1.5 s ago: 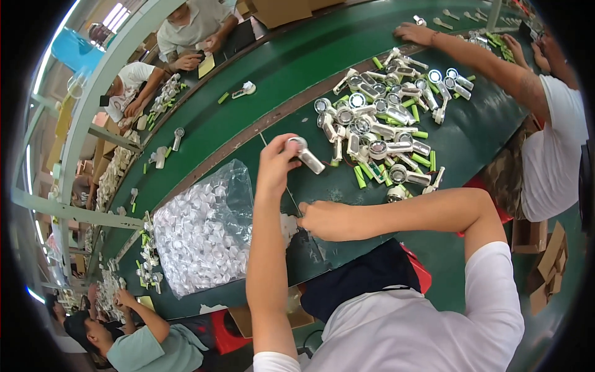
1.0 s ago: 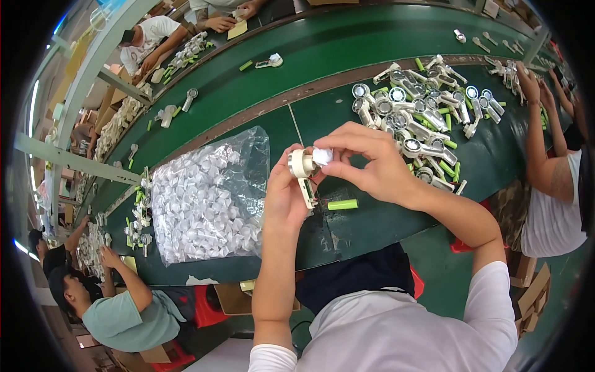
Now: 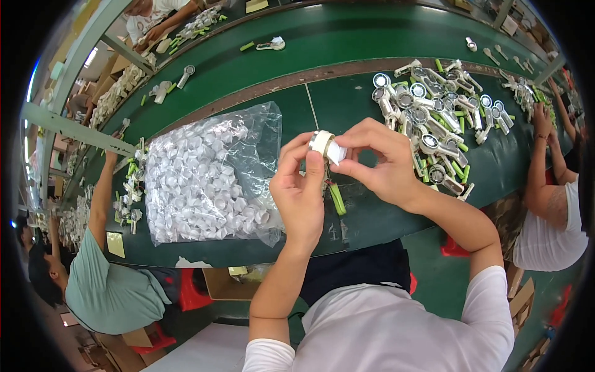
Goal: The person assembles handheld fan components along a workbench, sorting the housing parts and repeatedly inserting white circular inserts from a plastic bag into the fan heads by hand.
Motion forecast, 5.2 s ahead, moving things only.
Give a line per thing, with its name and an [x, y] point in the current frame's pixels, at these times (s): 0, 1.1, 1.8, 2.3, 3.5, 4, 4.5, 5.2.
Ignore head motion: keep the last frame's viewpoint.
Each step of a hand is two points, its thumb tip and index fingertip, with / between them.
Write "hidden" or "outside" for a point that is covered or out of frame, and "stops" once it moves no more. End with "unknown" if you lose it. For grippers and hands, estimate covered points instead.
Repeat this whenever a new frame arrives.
handheld fan housing with green battery: [323, 156] [328, 140] [266, 42] stops
handheld fan housing with green battery: hidden hidden hidden hidden [327, 137] [322, 151] [322, 161] [326, 100]
white circular fan insert: [338, 153] [326, 132] [307, 30] stops
white circular fan insert: hidden hidden hidden hidden [344, 127] [338, 144] [332, 156] [331, 86]
left hand: [320, 153]/[318, 144] [337, 143]/[327, 124] [313, 186]/[300, 165] [286, 186]/[285, 176] [325, 133]/[327, 110] [343, 165]/[337, 139] [340, 167]/[327, 147] [313, 170]/[276, 144]
right hand: [338, 166]/[335, 144] [329, 130]/[320, 126] [296, 95]/[294, 81] [269, 156]/[268, 152] [349, 143]/[345, 115] [339, 159]/[336, 135] [341, 161]/[326, 130] [329, 82]/[335, 83]

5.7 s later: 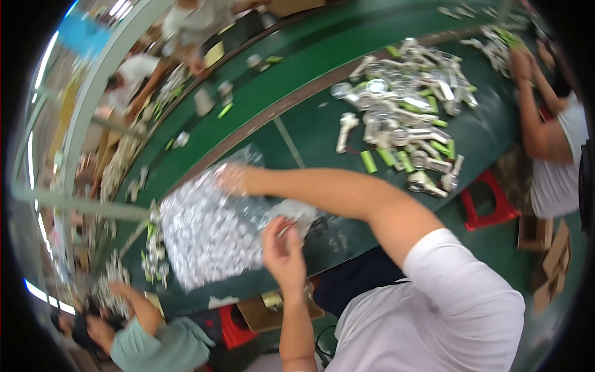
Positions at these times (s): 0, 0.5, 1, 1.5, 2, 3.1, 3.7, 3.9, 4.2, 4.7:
handheld fan housing with green battery: [346, 130] [346, 130] [306, 150] [318, 184] [333, 183] [266, 72] stops
handheld fan housing with green battery: hidden hidden hidden hidden hidden hidden [343, 95] [334, 108] [301, 91] [285, 240]
handheld fan housing with green battery: hidden hidden hidden hidden hidden hidden hidden [310, 175] [289, 183] [289, 183]
handheld fan housing with green battery: hidden hidden hidden hidden hidden hidden [331, 168] [332, 181] [329, 190] [329, 190]
white circular fan insert: hidden [318, 223] [327, 199] [337, 173] [360, 174] [272, 67] stops
bunch of fan housings with batteries: [400, 126] [400, 126] [400, 126] [400, 126] [400, 126] [396, 126] [361, 139] [351, 152] [340, 158] [320, 162]
left hand: [291, 230]/[284, 218] [335, 129]/[317, 116] [315, 151]/[304, 133] [328, 197]/[303, 174] [323, 211]/[300, 192] [375, 74]/[365, 55] [353, 104]/[349, 89] [333, 114]/[327, 99] [307, 108]/[298, 97] [292, 239]/[273, 226]
right hand: [227, 193]/[221, 188] [322, 229]/[327, 218] [340, 223]/[339, 210] [327, 193]/[320, 172] [317, 207]/[300, 176] [405, 189]/[420, 141] [372, 195]/[369, 161] [380, 195]/[373, 165] [376, 187]/[372, 155] [316, 248]/[311, 239]

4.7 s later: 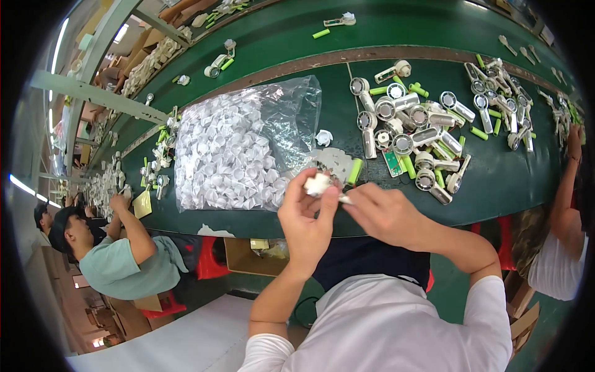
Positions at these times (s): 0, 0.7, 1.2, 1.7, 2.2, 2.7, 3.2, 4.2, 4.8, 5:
handheld fan housing with green battery: [325, 188] [299, 186] [314, 182] [326, 168] [334, 160] [350, 139] [277, 27] stops
handheld fan housing with green battery: [368, 133] [368, 133] [368, 133] [368, 133] [368, 133] [368, 133] [368, 133] [368, 127] [357, 146] [358, 150]
white circular fan insert: [324, 138] [338, 162] [338, 162] [337, 160] [344, 157] [345, 135] [342, 16] stops
white circular fan insert: hidden hidden hidden hidden hidden hidden hidden [362, 196] [367, 146] [368, 152]
left hand: [335, 190]/[320, 167] [282, 177]/[296, 155] [325, 193]/[315, 153] [345, 182]/[327, 144] [350, 176]/[334, 154] [345, 152]/[337, 136] [331, 183]/[303, 159] [361, 125]/[351, 109] [348, 150]/[339, 120] [356, 160]/[350, 128]
right hand: [352, 210]/[352, 197] [336, 172]/[348, 163] [339, 170]/[337, 149] [341, 179]/[340, 158] [360, 174]/[350, 144] [358, 131]/[356, 119] [295, 130]/[283, 116] [363, 209]/[359, 195] [368, 163]/[374, 136] [368, 167]/[371, 143]

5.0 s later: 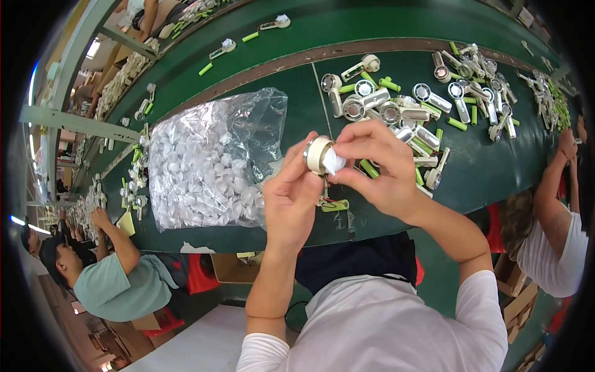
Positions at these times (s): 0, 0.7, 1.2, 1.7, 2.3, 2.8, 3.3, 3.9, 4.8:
handheld fan housing with green battery: [319, 163] [322, 154] [279, 10] hidden hidden hidden hidden hidden hidden
handheld fan housing with green battery: [357, 162] [357, 162] [348, 174] [327, 183] [328, 171] [325, 158] [331, 150] [330, 155] outside
white circular fan insert: [334, 161] [329, 149] [287, 5] hidden hidden hidden hidden hidden hidden
white circular fan insert: hidden hidden hidden [284, 149] [337, 157] [333, 152] [341, 149] [339, 159] outside
left hand: [321, 170]/[313, 136] [330, 159]/[318, 141] [345, 161]/[331, 144] [332, 190]/[315, 181] [317, 173]/[318, 172] [330, 164]/[321, 146] [341, 161]/[327, 139] [345, 165]/[330, 145] [306, 177]/[276, 162]
right hand: [336, 175]/[336, 151] [332, 147]/[326, 132] [273, 146]/[259, 134] [288, 162]/[282, 144] [336, 174]/[330, 149] [336, 167]/[326, 143] [344, 164]/[334, 144] [348, 162]/[332, 130] [247, 143]/[228, 136]

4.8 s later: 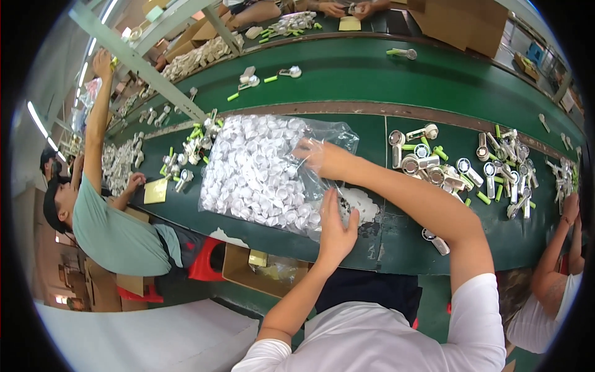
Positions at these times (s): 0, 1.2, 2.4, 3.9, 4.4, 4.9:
handheld fan housing with green battery: hidden hidden [366, 172] [367, 205] [389, 216] [416, 168]
white circular fan insert: hidden hidden hidden [416, 178] [426, 188] [423, 149]
clear plastic bag of white inserts: [270, 172] [264, 157] [282, 173] stops
left hand: [354, 212]/[332, 191] [333, 190]/[322, 173] [402, 169]/[399, 155] [399, 172]/[398, 159] [427, 199]/[417, 169] [412, 191]/[392, 166]
right hand: [311, 167]/[295, 155] [276, 157]/[281, 152] [385, 259]/[383, 244] [414, 191]/[419, 168] [429, 202]/[427, 169] [427, 146]/[426, 136]

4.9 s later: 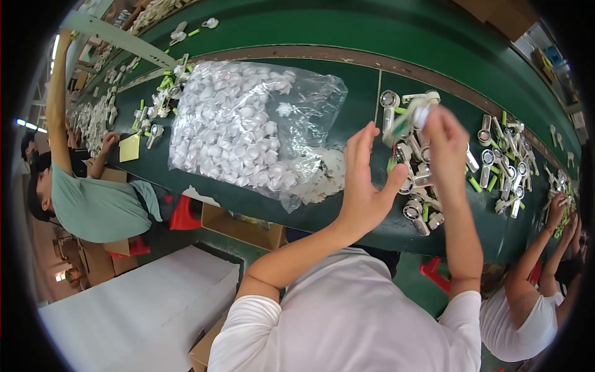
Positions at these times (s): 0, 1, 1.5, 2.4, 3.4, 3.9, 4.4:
handheld fan housing with green battery: [407, 121] hidden hidden outside outside outside hidden
handheld fan housing with green battery: [389, 107] [389, 107] [389, 107] [405, 111] [409, 163] [379, 118] [393, 14]
white circular fan insert: hidden hidden hidden [477, 184] [430, 175] [392, 111] [401, 17]
clear plastic bag of white inserts: [249, 128] [233, 122] [237, 113] [249, 128] stops
left hand: [401, 168]/[381, 133] [248, 138]/[249, 138] [248, 136]/[247, 136] [373, 93]/[373, 76] [407, 176]/[398, 143] [370, 152]/[350, 115] [337, 186]/[321, 160]
right hand: [427, 115]/[427, 102] [321, 140]/[320, 133] [294, 150]/[292, 143] [419, 178]/[434, 153] [405, 166]/[402, 131] [401, 101]/[397, 96] [296, 106]/[286, 87]

